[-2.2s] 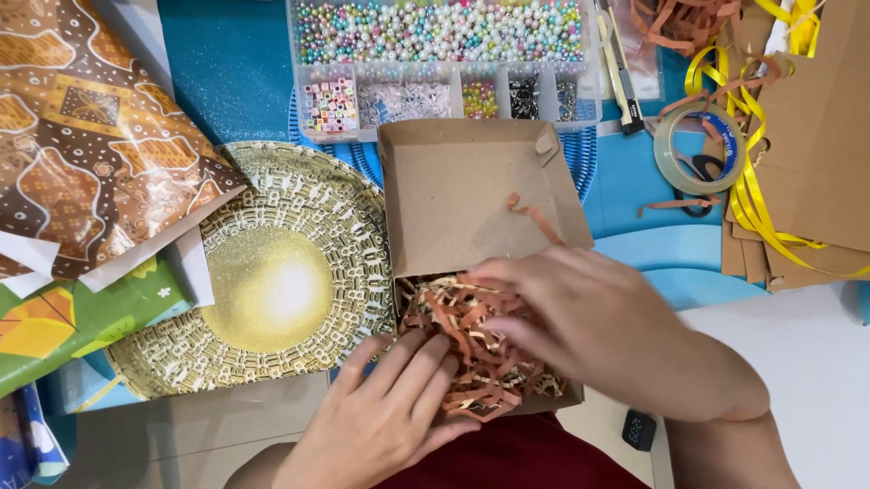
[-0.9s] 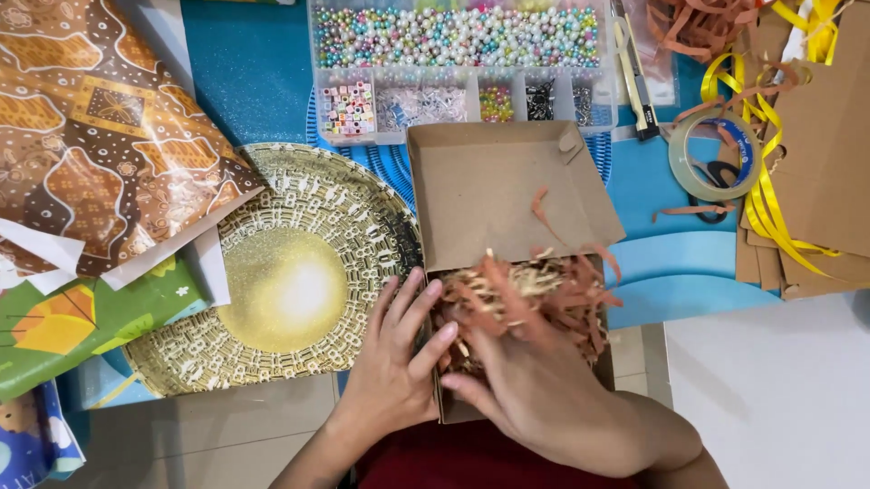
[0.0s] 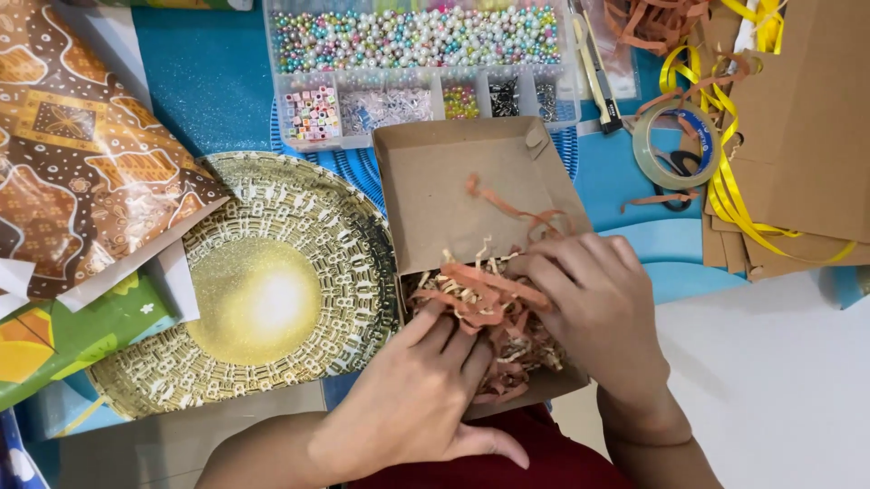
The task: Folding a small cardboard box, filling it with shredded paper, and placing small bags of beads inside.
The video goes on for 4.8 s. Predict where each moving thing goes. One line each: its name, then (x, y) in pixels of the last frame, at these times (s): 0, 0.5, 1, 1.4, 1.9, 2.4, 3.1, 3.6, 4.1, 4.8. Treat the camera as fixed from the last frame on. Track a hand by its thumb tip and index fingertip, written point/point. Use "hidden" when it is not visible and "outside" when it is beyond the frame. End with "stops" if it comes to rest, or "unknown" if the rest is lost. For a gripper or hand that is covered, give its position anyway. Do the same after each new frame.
bunch of brown and cream shredded paper: (489, 315) (489, 322) (476, 334) (484, 335) (494, 321) (486, 331) (462, 327) (477, 304) (468, 309) (474, 322)
left hand: (536, 467)/(486, 339) (513, 468)/(474, 357) (429, 331)/(458, 315) (447, 332)/(461, 319) (457, 331)/(478, 314) (425, 372)/(463, 333) outside/(450, 377) (353, 372)/(354, 345) (373, 394)/(381, 350) (429, 340)/(433, 334)
right hand: (514, 275)/(518, 265) (532, 314)/(535, 280) (517, 332)/(486, 311) (514, 343)/(489, 308) (489, 424)/(497, 359) (604, 432)/(565, 365) (486, 318)/(451, 291) (432, 392)/(399, 377) (442, 381)/(415, 364) (497, 340)/(495, 335)

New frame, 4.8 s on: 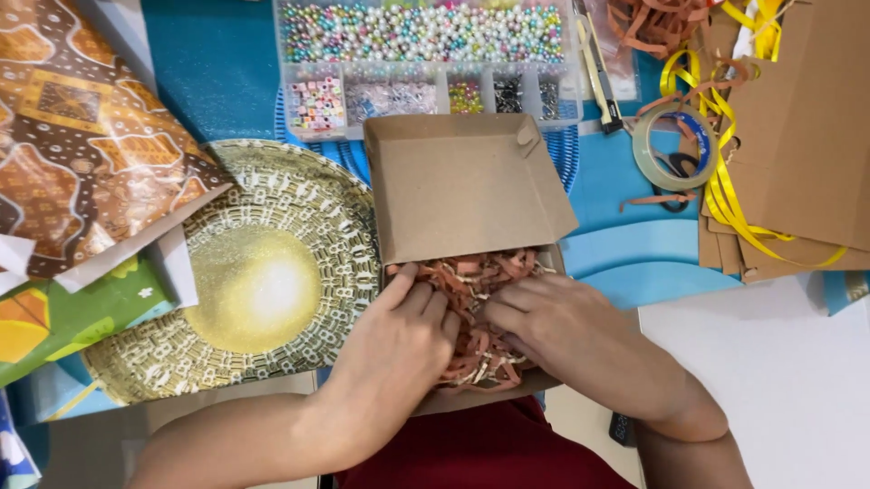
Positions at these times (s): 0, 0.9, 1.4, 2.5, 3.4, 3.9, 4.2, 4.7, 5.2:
bunch of brown and cream shredded paper: (473, 315) (476, 309) (490, 316) (466, 301) (474, 327) (472, 330) (455, 315) (462, 319) (471, 302)
left hand: (428, 332)/(432, 327) (446, 364)/(461, 341) (463, 360)/(470, 333) (513, 433)/(458, 354) (401, 311)/(392, 265) (477, 340)/(446, 295) (385, 350)/(401, 323) (404, 377)/(403, 353) (489, 389)/(451, 343)
right hand: (496, 333)/(494, 328) (523, 390)/(504, 347) (525, 437)/(506, 386) (493, 342)/(477, 310) (553, 287)/(544, 263) (481, 318)/(464, 286) (492, 368)/(461, 343) (530, 399)/(495, 362) (500, 354)/(470, 318)

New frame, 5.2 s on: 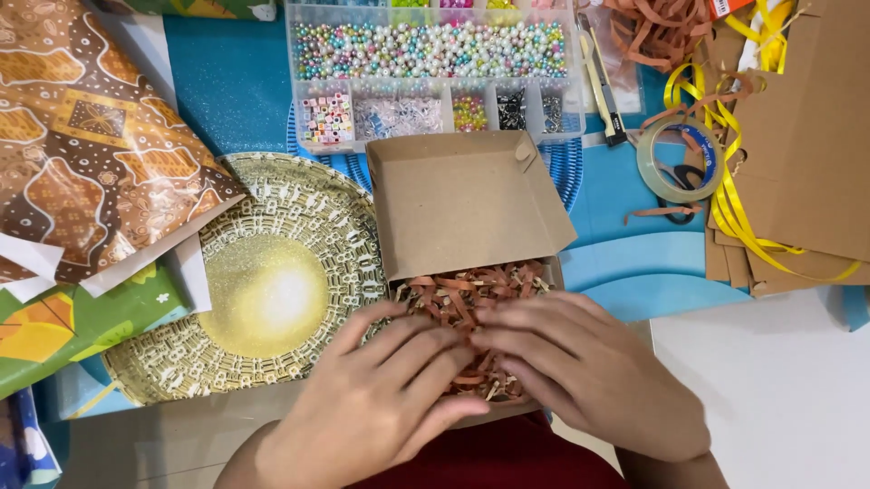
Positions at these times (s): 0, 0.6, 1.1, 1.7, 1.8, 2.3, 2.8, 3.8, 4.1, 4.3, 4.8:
brown cardboard box: (472, 274) (472, 274) (472, 274) (472, 274) (472, 274) (472, 274) (472, 274) (426, 274) (354, 230) (349, 230) (346, 236)
bunch of brown and cream shredded paper: (473, 315) (471, 328) (488, 316) (467, 334) (472, 324) (496, 336) (467, 314) (372, 299) stops
small bag of white pearl beads: hidden hidden hidden hidden hidden hidden hidden hidden (467, 207) (467, 207) (488, 212)
left hand: (489, 402)/(454, 355) (506, 457)/(406, 386) (500, 479)/(451, 391) (472, 463)/(447, 390) (461, 394)/(447, 388) (450, 327)/(465, 320) (523, 448)/(461, 357) (351, 317)/(304, 246) (278, 264)/(223, 195) (242, 271)/(201, 197) (231, 292)/(218, 234)
right hand: (502, 367)/(472, 330) (492, 323)/(502, 312) (481, 428)/(444, 358) (531, 395)/(494, 354) (531, 441)/(516, 382) (482, 439)/(513, 377) (478, 338)/(454, 304) (517, 350)/(517, 294) (456, 319)/(445, 259) (490, 274)/(469, 232) (485, 249)/(466, 209)

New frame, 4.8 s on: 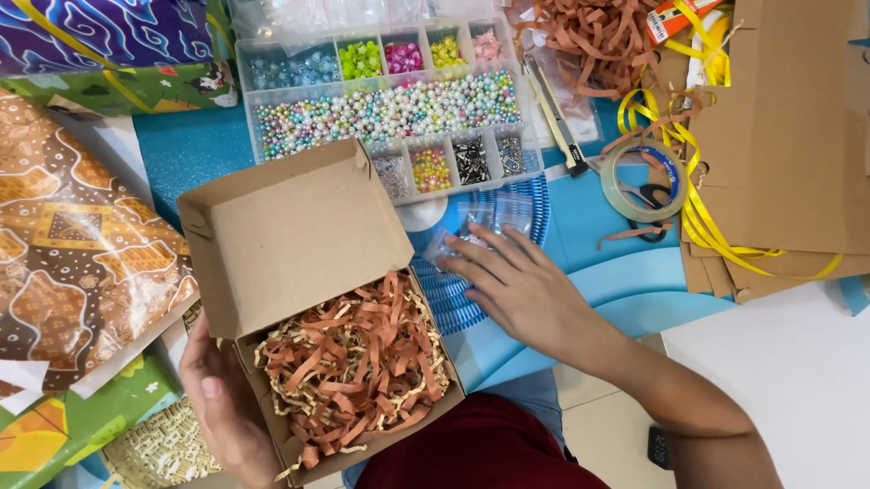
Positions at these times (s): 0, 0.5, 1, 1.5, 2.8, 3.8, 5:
brown cardboard box: (321, 308) (326, 305) (331, 301) (331, 299) (334, 299) (329, 300) (337, 297)
small bag of white pearl beads: (459, 263) (479, 262) (482, 257) (433, 302) (311, 359) stops
small bag of pink letter beads: hidden hidden hidden hidden hidden (507, 241) (360, 334)
left hand: (212, 384)/(201, 319) (218, 386)/(205, 320) (218, 386)/(215, 325) (213, 388)/(222, 337) stops
right hand: (464, 294)/(440, 259) (468, 286)/(470, 230) (464, 277)/(479, 249) (431, 311)/(433, 289) (368, 311)/(363, 300) (491, 255)/(516, 222) (351, 314)/(361, 309)

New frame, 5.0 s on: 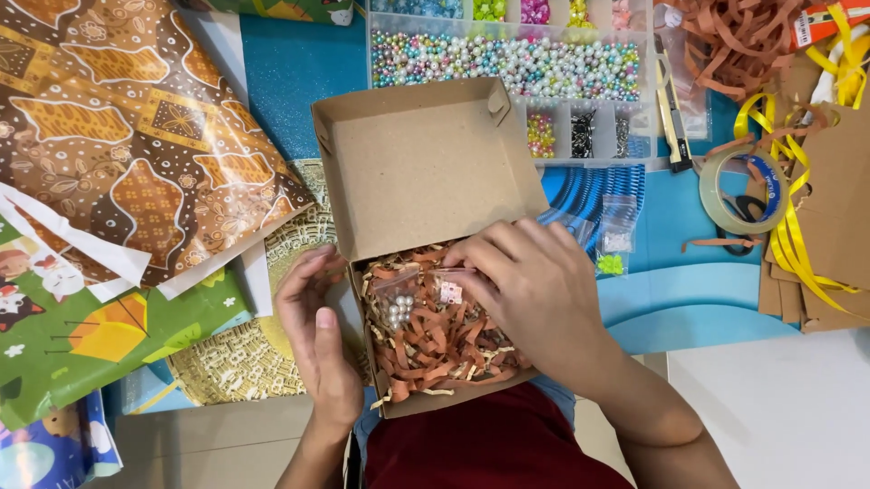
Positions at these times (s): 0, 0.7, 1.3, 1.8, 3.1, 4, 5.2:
small bag of pale clear beads: (617, 228) (617, 228) (625, 230) (535, 304) (498, 279) stops
small bag of lime green beads: (610, 261) (610, 261) (610, 261) hidden (611, 255) (419, 332) (424, 337)
left hand: (322, 313)/(320, 264) (329, 310)/(310, 266) (331, 306)/(310, 261) (338, 307)/(320, 261) stops
right hand: (444, 268)/(458, 265) (646, 226)/(660, 210) (615, 225)/(633, 201) (548, 297)/(558, 270) (627, 238)/(632, 228) (404, 385)/(420, 368) (596, 232)/(605, 215)

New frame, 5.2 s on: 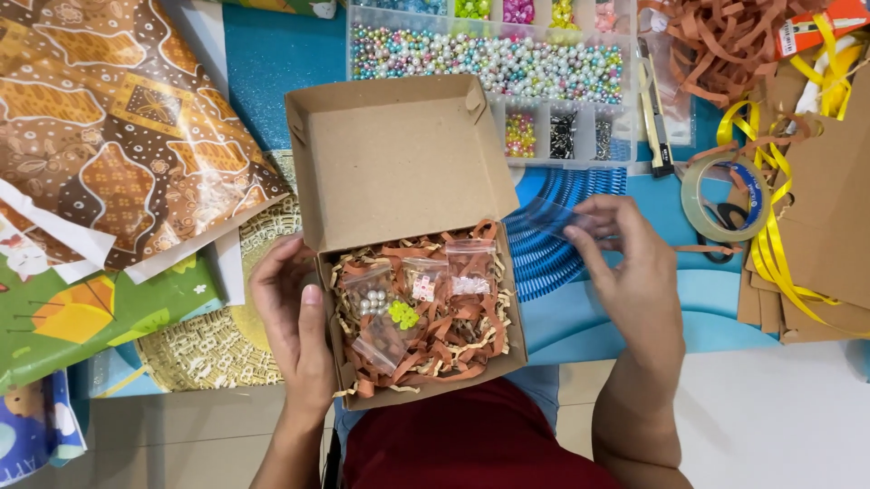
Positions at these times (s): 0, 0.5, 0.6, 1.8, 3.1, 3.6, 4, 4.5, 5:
brown cardboard box: (408, 239) (408, 240) (407, 239) (497, 242) (522, 310) (505, 310) (507, 296) (516, 296) (510, 289)
small clear bag with cord: (551, 217) (444, 330) (450, 324) (533, 343) hidden hidden hidden hidden hidden
left hand: (309, 290)/(294, 245) (307, 292)/(295, 248) (308, 291)/(296, 249) (397, 281)/(389, 215) (405, 279)/(421, 241) (412, 388)/(411, 325) (419, 360)/(441, 333) (484, 405)/(468, 310) (503, 367)/(463, 263)
right hand: (571, 231)/(580, 214) (450, 350)/(448, 321) (455, 349)/(464, 309) (593, 230)/(616, 173) (584, 278)/(594, 246) (585, 366)/(602, 305) (564, 353)/(580, 333) (602, 392)/(593, 287) (536, 327)/(574, 242)

